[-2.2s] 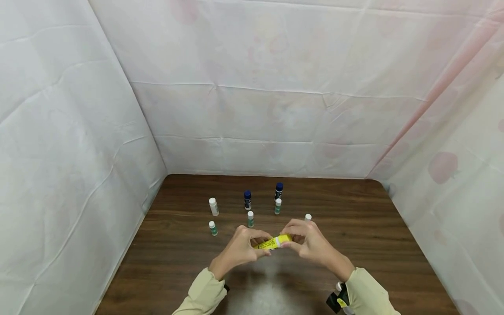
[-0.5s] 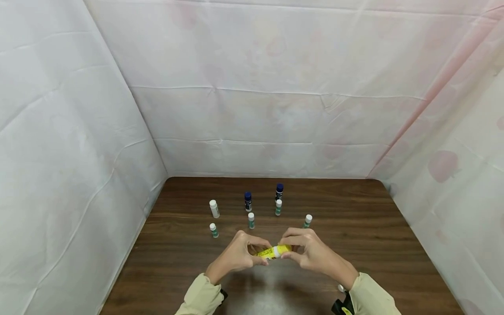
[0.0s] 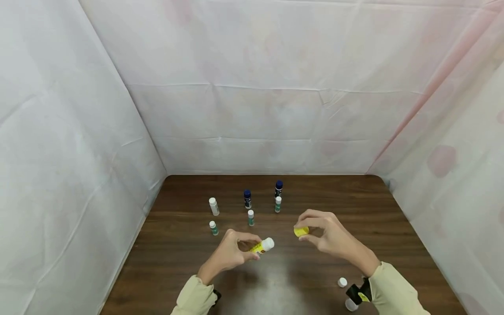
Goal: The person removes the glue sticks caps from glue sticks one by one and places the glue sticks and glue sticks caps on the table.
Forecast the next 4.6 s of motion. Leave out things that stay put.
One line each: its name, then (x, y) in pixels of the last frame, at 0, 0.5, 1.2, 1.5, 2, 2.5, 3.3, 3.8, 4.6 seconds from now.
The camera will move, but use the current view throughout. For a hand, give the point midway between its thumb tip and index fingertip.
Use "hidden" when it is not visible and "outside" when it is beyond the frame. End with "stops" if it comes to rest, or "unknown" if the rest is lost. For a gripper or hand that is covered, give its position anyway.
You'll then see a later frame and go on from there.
yellow glue stick: (262, 247) (256, 244) (242, 243) (236, 244) (222, 247) (214, 245) (210, 243) stops
yellow glue stick cap: (301, 231) (311, 231) (323, 235) (326, 238) (335, 243) (340, 250) (338, 260) (337, 265) (335, 268)
left hand: (259, 254) (255, 251) (240, 251) (233, 251) (220, 251) (212, 250) (208, 247) (208, 248) (207, 260)
right hand: (295, 240) (305, 238) (318, 241) (321, 243) (331, 248) (337, 256) (333, 263) (333, 268) (336, 259)

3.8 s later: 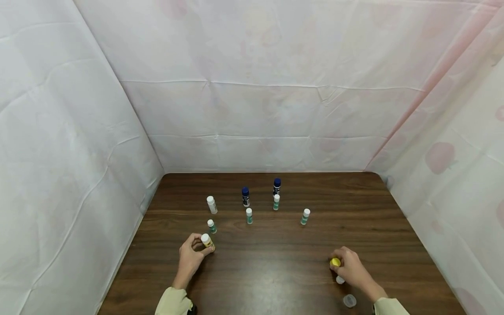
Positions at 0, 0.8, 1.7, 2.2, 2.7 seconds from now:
left hand: (207, 247) (205, 259) (229, 250) (236, 239) (239, 231)
right hand: (331, 265) (334, 257) (316, 241) (301, 233) (287, 226)

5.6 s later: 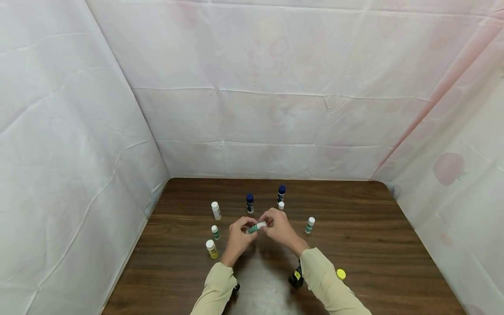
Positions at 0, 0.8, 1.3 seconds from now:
green and white glue stick: (254, 229) (254, 236) (255, 241)
white glue stick cap: (262, 225) (265, 233) (272, 236)
left hand: (256, 230) (257, 238) (258, 244)
right hand: (259, 227) (264, 235) (270, 241)

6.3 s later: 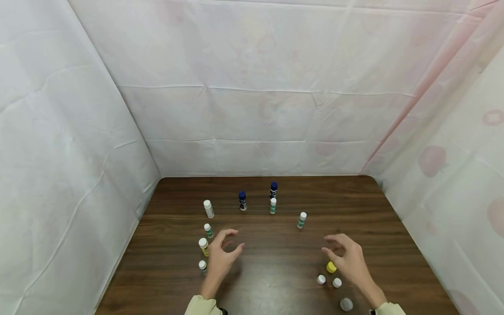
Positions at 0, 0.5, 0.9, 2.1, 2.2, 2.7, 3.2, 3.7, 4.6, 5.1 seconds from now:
green and white glue stick: (302, 222) (302, 222) (302, 222) (302, 222) (302, 222) (302, 221) (301, 220) (298, 220) (292, 222) (288, 226)
white glue stick cap: (303, 215) (303, 215) (303, 215) (303, 215) (303, 215) (303, 216) (303, 216) (305, 218) (302, 220) (300, 226)
left hand: (239, 240) (257, 236) (272, 230) (297, 226) (297, 225) (303, 222) (303, 221) (301, 222) (297, 223) (295, 228)
right hand: (325, 247) (321, 238) (318, 232) (306, 222) (305, 221) (306, 220) (307, 219) (304, 218) (300, 221) (297, 228)

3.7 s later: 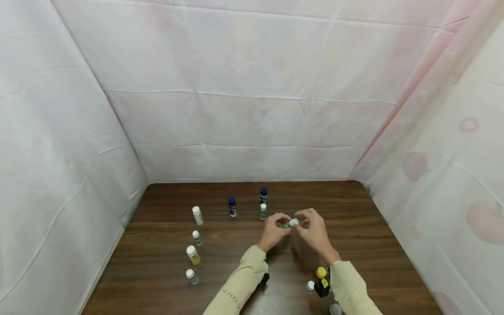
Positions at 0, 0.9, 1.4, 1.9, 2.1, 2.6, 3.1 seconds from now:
green and white glue stick: (287, 225) (281, 226) (278, 230) (274, 236) (273, 238) (266, 239) (258, 238)
white glue stick cap: (295, 222) (292, 225) (289, 230) (287, 236) (287, 238) (292, 240) (297, 244)
left hand: (291, 227) (287, 227) (285, 233) (282, 239) (280, 241) (270, 242) (261, 241)
right hand: (294, 222) (289, 226) (286, 233) (285, 240) (285, 242) (289, 244) (296, 249)

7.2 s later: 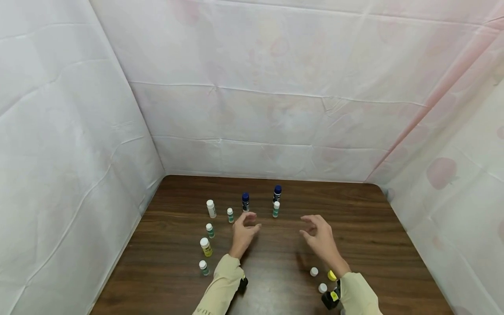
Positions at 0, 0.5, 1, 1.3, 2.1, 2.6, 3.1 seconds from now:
left hand: (256, 222) (262, 218) (268, 216) (270, 215) (274, 212) stops
right hand: (301, 228) (295, 220) (289, 215) (286, 212) (281, 207) stops

